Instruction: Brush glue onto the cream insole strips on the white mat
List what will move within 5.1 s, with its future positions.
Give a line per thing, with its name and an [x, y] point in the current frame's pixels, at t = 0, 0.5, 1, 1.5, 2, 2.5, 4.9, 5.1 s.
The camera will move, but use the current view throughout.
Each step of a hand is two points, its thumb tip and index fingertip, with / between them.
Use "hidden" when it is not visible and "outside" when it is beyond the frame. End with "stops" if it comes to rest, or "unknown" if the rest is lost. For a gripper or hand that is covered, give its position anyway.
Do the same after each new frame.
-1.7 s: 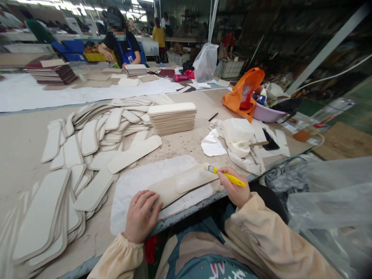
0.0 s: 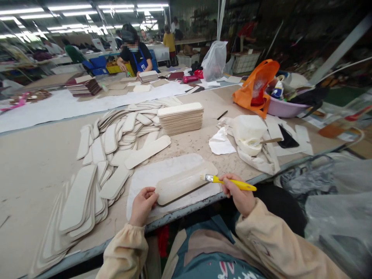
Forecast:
yellow-handled glue brush: [230, 182] [204, 176] [209, 176] [204, 184] [199, 179] [199, 180] [271, 148] [271, 148]
left hand: [158, 194]/[155, 191] [160, 193]/[157, 191] [160, 193]/[157, 191] [160, 193]/[157, 192] [160, 193]/[157, 192] [160, 193]/[156, 192] [138, 166]/[137, 159] [137, 166]/[137, 161]
right hand: [225, 179]/[221, 182] [200, 174]/[201, 179] [206, 177]/[207, 178] [202, 185]/[203, 186] [200, 180]/[201, 181] [198, 183]/[199, 184] unknown

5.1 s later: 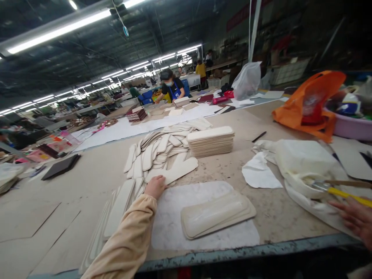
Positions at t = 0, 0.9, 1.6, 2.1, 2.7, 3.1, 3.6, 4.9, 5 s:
cream insole strip: [177, 170] [204, 207] [221, 228] [215, 211] [213, 211] [213, 211] [211, 211] hidden hidden
left hand: [166, 186]/[167, 181] [173, 222]/[179, 220] [192, 233]/[190, 223] [190, 216]/[187, 210] [190, 225]/[186, 215] [190, 224]/[186, 215] [193, 223]/[184, 215] unknown

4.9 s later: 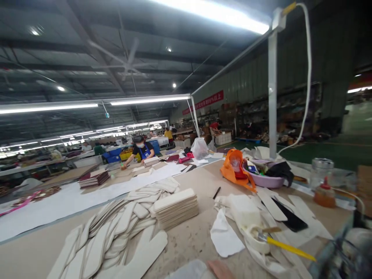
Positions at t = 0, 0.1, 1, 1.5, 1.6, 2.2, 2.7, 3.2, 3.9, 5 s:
wide beige backing strip: hidden hidden [207, 239] [187, 227] [181, 225] [194, 209] [204, 216] [191, 222] [175, 212] [173, 197]
cream insole strip: hidden hidden [207, 245] [189, 235] [182, 233] [193, 216] [204, 223] [192, 227] [176, 215] [174, 198]

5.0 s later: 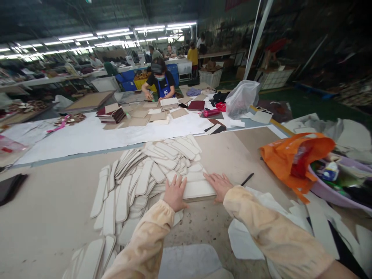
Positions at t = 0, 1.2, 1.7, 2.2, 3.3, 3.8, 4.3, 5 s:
left hand: [191, 207]/[186, 179] outside unknown
right hand: [216, 202]/[205, 175] outside outside outside outside outside outside outside

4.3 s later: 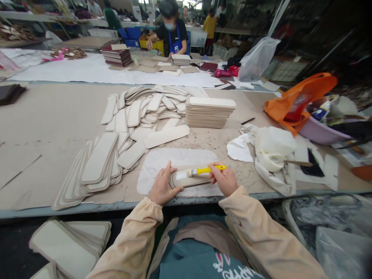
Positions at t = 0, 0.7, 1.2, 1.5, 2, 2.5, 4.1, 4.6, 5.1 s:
yellow-handled glue brush: [205, 170] [241, 166] [196, 180] [213, 177] [243, 171] [235, 167] [276, 176] [271, 178] [265, 180]
cream insole strip: [167, 136] [167, 136] [167, 136] [167, 136] [167, 136] [167, 136] [169, 135] [167, 135] [161, 128]
left hand: [182, 188]/[170, 161] [182, 187]/[173, 162] [182, 188]/[175, 162] [182, 187]/[176, 163] [182, 186]/[177, 164] [182, 186]/[177, 164] [155, 144]/[152, 140] [154, 147]/[149, 142] [150, 141]/[147, 142]
right hand: [210, 165]/[209, 168] [247, 161]/[246, 164] [201, 176]/[199, 177] [217, 173]/[214, 174] [248, 167]/[245, 169] [242, 163]/[239, 165] [281, 181]/[285, 182] unknown

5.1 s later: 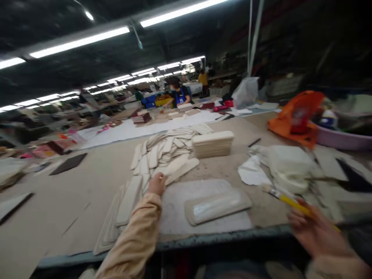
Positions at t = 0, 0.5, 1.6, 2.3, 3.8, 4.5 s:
yellow-handled glue brush: [282, 207] [271, 210] [249, 199] [229, 207] [252, 186] [249, 169]
wide beige backing strip: [217, 206] [217, 206] [217, 206] [217, 206] [219, 204] [224, 202]
cream insole strip: [175, 167] [225, 216] [217, 205] [216, 206] [218, 204] [221, 202]
left hand: [167, 179]/[165, 181] [205, 239]/[202, 236] [198, 213]/[189, 205] [200, 213]/[192, 207] [198, 211]/[192, 201] [212, 203]/[214, 201]

